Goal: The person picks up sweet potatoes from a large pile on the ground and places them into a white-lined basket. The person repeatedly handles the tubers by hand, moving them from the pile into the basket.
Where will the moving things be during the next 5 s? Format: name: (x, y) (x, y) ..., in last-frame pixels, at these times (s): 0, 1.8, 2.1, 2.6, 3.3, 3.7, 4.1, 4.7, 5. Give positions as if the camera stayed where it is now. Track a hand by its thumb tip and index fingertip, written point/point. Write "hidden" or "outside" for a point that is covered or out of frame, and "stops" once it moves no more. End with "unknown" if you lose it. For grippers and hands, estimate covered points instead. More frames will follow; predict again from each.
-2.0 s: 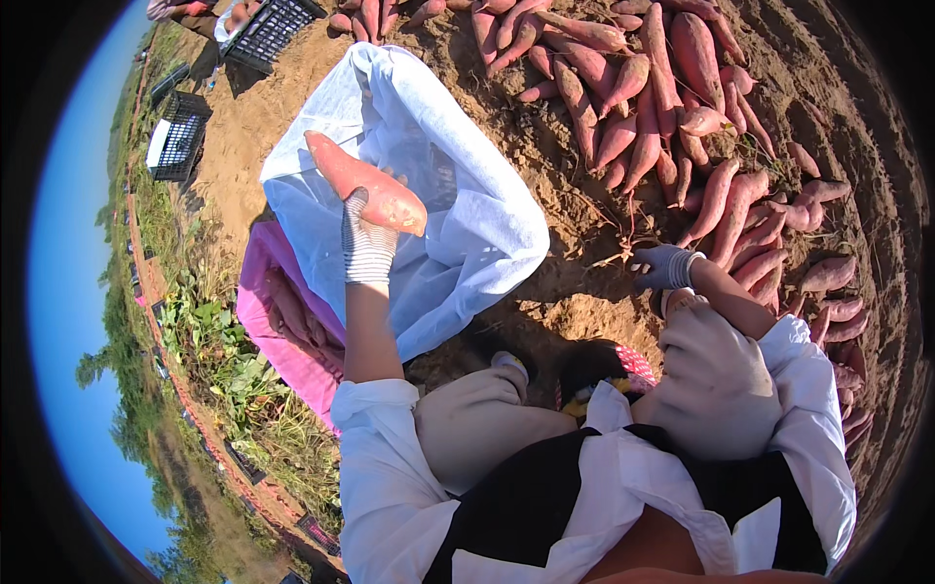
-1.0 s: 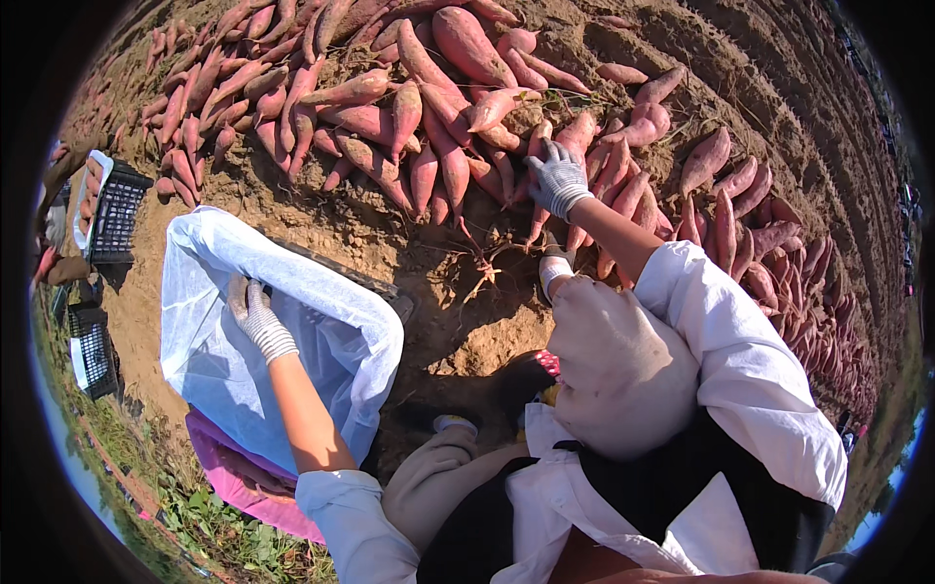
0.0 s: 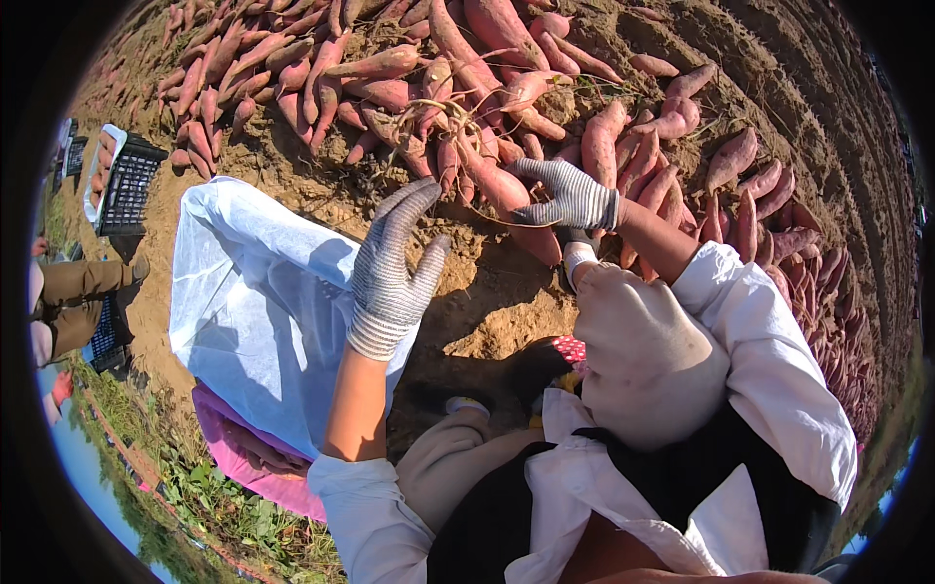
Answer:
slender sweet potato with roots: (507, 197) (280, 302) (353, 274) hidden hidden (342, 301) stops
large thick sweet potato: (600, 146) (597, 153) (609, 149) (596, 159) (267, 306) (320, 333) (331, 313) stops
left hand: (440, 240)/(434, 191) (285, 296)/(288, 288) (366, 288)/(355, 289) (360, 312)/(348, 297) (338, 299)/(268, 247) (328, 311)/(321, 313) (352, 321)/(332, 318) (328, 311)/(316, 306) (327, 320)/(317, 312)
right hand: (518, 219)/(505, 179) (595, 178)/(612, 145) (595, 182)/(626, 146) (616, 179)/(598, 168) (352, 249)/(304, 214) (505, 227)/(499, 201) (496, 134)/(482, 99) (597, 138)/(605, 131) (588, 135)/(614, 127)

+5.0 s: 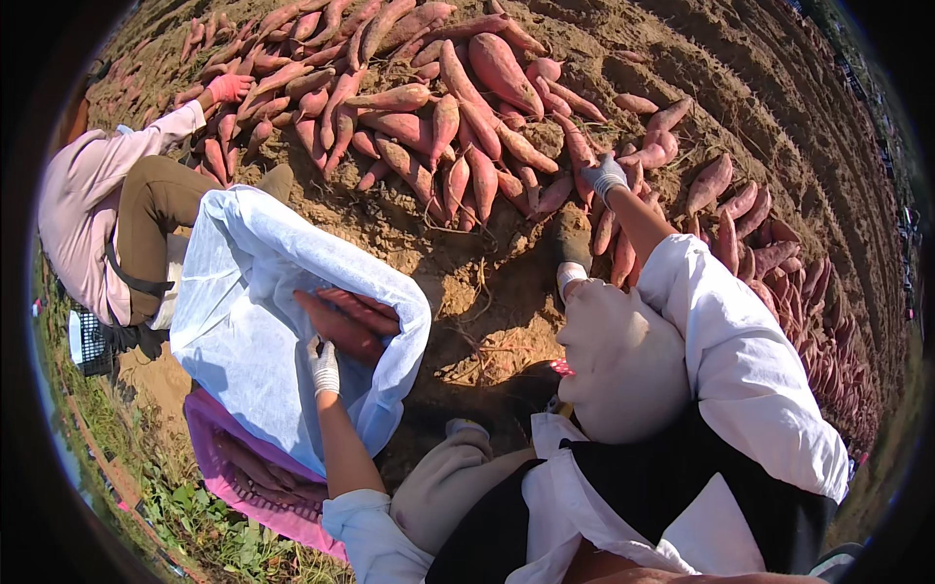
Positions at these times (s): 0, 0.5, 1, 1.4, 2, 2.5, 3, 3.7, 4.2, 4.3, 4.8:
pointed pink sweet potato: (580, 158) (557, 161) (285, 313) (332, 365) (328, 354) stops
pair of reddish sweet potatoes: hidden hidden hidden hidden hidden hidden (514, 181) (486, 161) (335, 396) (318, 415) (289, 518)
left hand: (328, 341)/(318, 335) (283, 321)/(269, 312) (277, 299)/(291, 290) (336, 359)/(330, 355) (390, 339)/(372, 315) (396, 333)/(382, 317) (395, 333)/(383, 319) (391, 311)/(378, 298) (337, 404)/(305, 369) (338, 441)/(300, 405) (307, 518)/(292, 515)
right hand: (578, 168)/(600, 162) (561, 162)/(559, 170) (470, 210)/(464, 201) (523, 237)/(522, 232) (550, 221)/(544, 191) (527, 221)/(535, 194) (511, 202)/(526, 189) (467, 135)/(457, 123) (290, 402)/(290, 379) (264, 399)/(271, 383) (259, 348)/(261, 333)

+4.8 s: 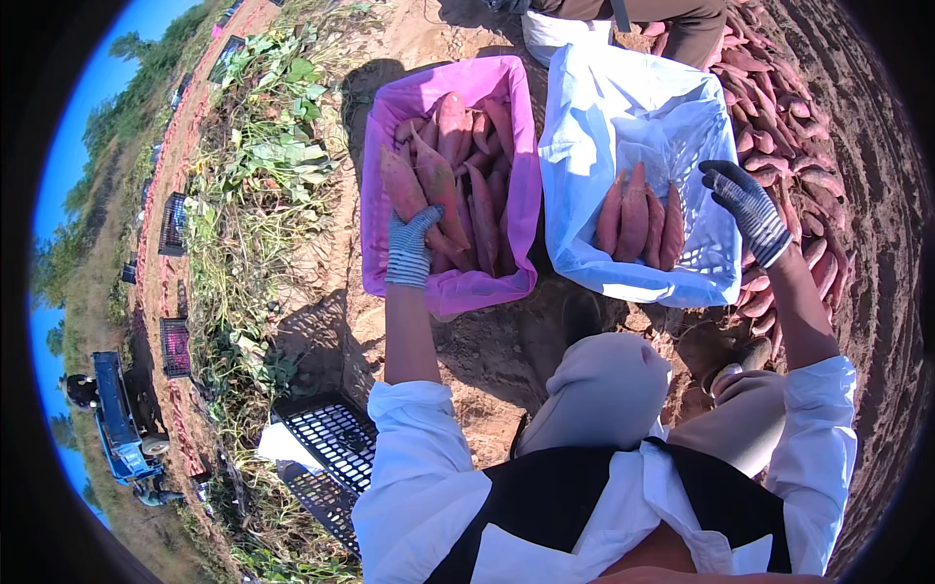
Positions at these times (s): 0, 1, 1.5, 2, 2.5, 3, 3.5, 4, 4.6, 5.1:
long sweet potato with curved tip: hidden (784, 223) (784, 223) (777, 220) (790, 253) (739, 134) (603, 199) (782, 185) stops
long dirt-streaked sweet potato: (754, 238) (754, 238) (754, 238) (754, 238) (754, 238) (763, 232) (776, 248) (779, 187) (657, 149) hidden
left hand: (440, 214)/(424, 194) (408, 229)/(386, 208) (571, 140)/(571, 116) (781, 266)/(787, 259) (783, 250)/(762, 238) (709, 144)/(685, 123) (589, 212)/(563, 191) (717, 175)/(717, 172) (645, 157)/(629, 150) (624, 135)/(625, 130)
right hand: (719, 176)/(707, 169) (764, 385)/(760, 387) (788, 291)/(788, 290) (760, 241)/(777, 233) (788, 263)/(775, 259) (741, 248)/(738, 241) (775, 269)/(780, 263) (781, 198)/(764, 192) (767, 292)/(760, 294) (773, 278)/(780, 266)

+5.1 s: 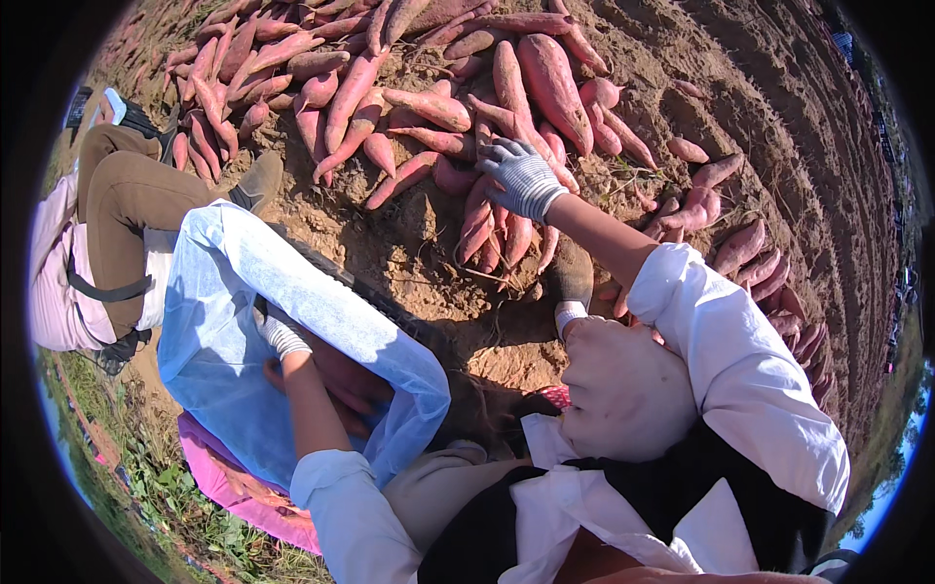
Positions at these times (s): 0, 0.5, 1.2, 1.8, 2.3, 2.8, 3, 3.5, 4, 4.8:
long narrow sweet potato: (504, 128) (535, 128) (539, 160) (433, 182) (282, 371) (273, 294) (235, 324) (235, 324) hidden hidden
long cylindrical sweet potato: (511, 88) (511, 88) (511, 88) (524, 81) (571, 93) (536, 114) (367, 185) (287, 343) (283, 291) hidden
left hand: (271, 290)/(268, 279) (293, 172)/(268, 151) (500, 203)/(529, 154) (423, 217)/(426, 206) (282, 356)/(299, 352) (306, 288)/(293, 281) (269, 306)/(273, 275) (268, 336)/(278, 335) (305, 298)/(272, 297) (324, 343)/(283, 331)
right hand: (501, 190)/(495, 164) (549, 139)/(560, 129) (536, 204)/(535, 166) (517, 126)/(541, 100) (546, 132)/(568, 104) (549, 120)/(543, 103) (366, 215)/(362, 178) (488, 229)/(482, 223) (516, 246)/(516, 238) (531, 234)/(536, 222)

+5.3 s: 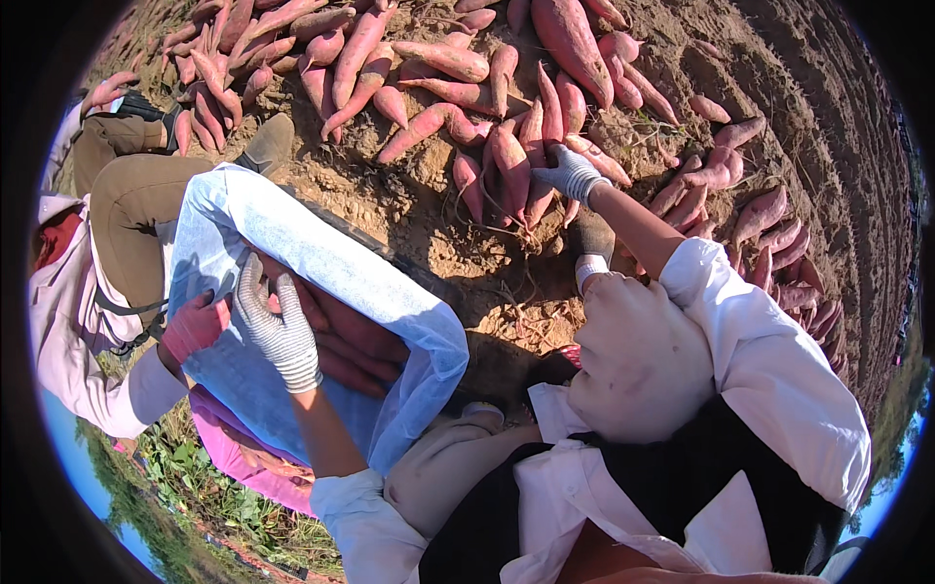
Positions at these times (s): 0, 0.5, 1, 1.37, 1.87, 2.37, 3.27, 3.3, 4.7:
short plump sweet potato: (511, 168) (505, 162) (465, 177) (425, 159) (399, 198) (411, 194) (399, 189) (396, 186) (302, 467)
slim tapered sweet potato: (549, 107) (549, 107) (546, 98) (526, 86) (444, 191) (442, 180) (431, 176) (428, 175) (315, 459)
small tapered sweet potato: hidden hidden hidden hidden (495, 152) (507, 156) (472, 180) (469, 177) (320, 456)
left hand: (291, 277)/(261, 258) (529, 151)/(485, 125) (478, 180)/(458, 178) (475, 168)/(445, 160) (434, 180)/(441, 177) (452, 188)/(448, 174) (445, 193)/(440, 165) (437, 194)/(431, 165) (323, 461)/(331, 467)
right hand: (533, 175)/(551, 149) (525, 183)/(544, 156) (540, 106)/(553, 93) (519, 117)/(523, 87) (493, 135)/(488, 122) (528, 158)/(520, 129) (482, 190)/(476, 183) (490, 204)/(483, 196) (571, 132)/(570, 127)

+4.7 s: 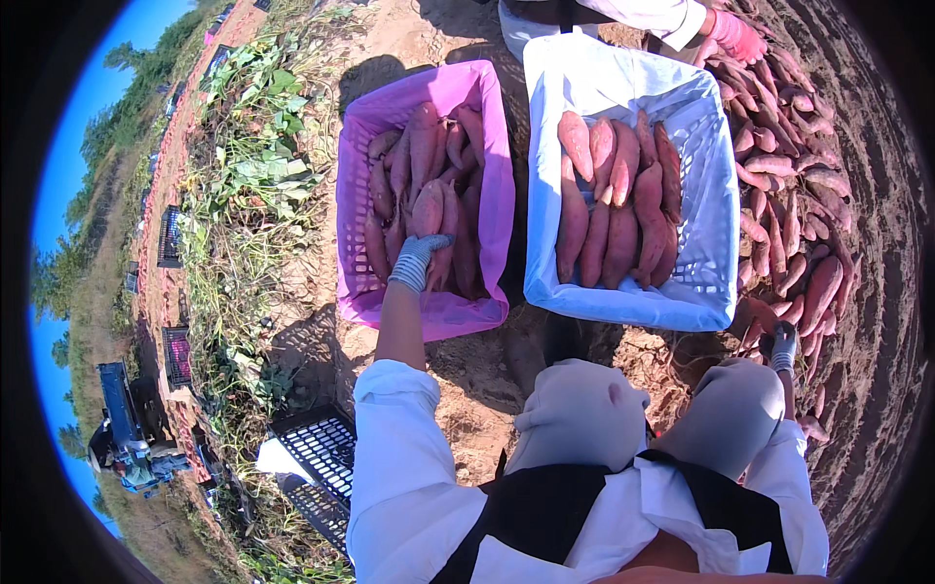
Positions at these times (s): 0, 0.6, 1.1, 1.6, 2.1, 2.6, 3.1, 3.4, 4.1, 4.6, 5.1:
short plump sweet potato: (427, 212) (405, 217) (394, 216) (404, 243) hidden hidden hidden hidden hidden hidden hidden
slim tapered sweet potato: (446, 226) (428, 243) (428, 243) (428, 243) hidden hidden hidden hidden hidden hidden hidden
small tapered sweet potato: (454, 231) (446, 247) (446, 247) (446, 247) hidden hidden hidden hidden hidden hidden hidden
tapered red sweet potato: (763, 314) (811, 360) (803, 350) (848, 295) (447, 176) (738, 276) stops
left hand: (447, 237)/(441, 247) (423, 239)/(408, 229) (419, 239)/(403, 227) (429, 252)/(400, 225) (383, 284)/(380, 254) (686, 315)/(701, 279) (629, 297)/(625, 269) (602, 297)/(593, 270) (727, 249)/(732, 237) (731, 234)/(729, 226) (745, 237)/(740, 229)
right hand: (780, 325)/(780, 323) (803, 369)/(801, 366) (814, 372)/(812, 368) (851, 331)/(851, 322) (493, 270)/(483, 249) (780, 332)/(766, 317) (792, 429)/(785, 425) (812, 392)/(801, 391) (801, 312)/(814, 315) (784, 350)/(791, 347) (760, 378)/(771, 368)

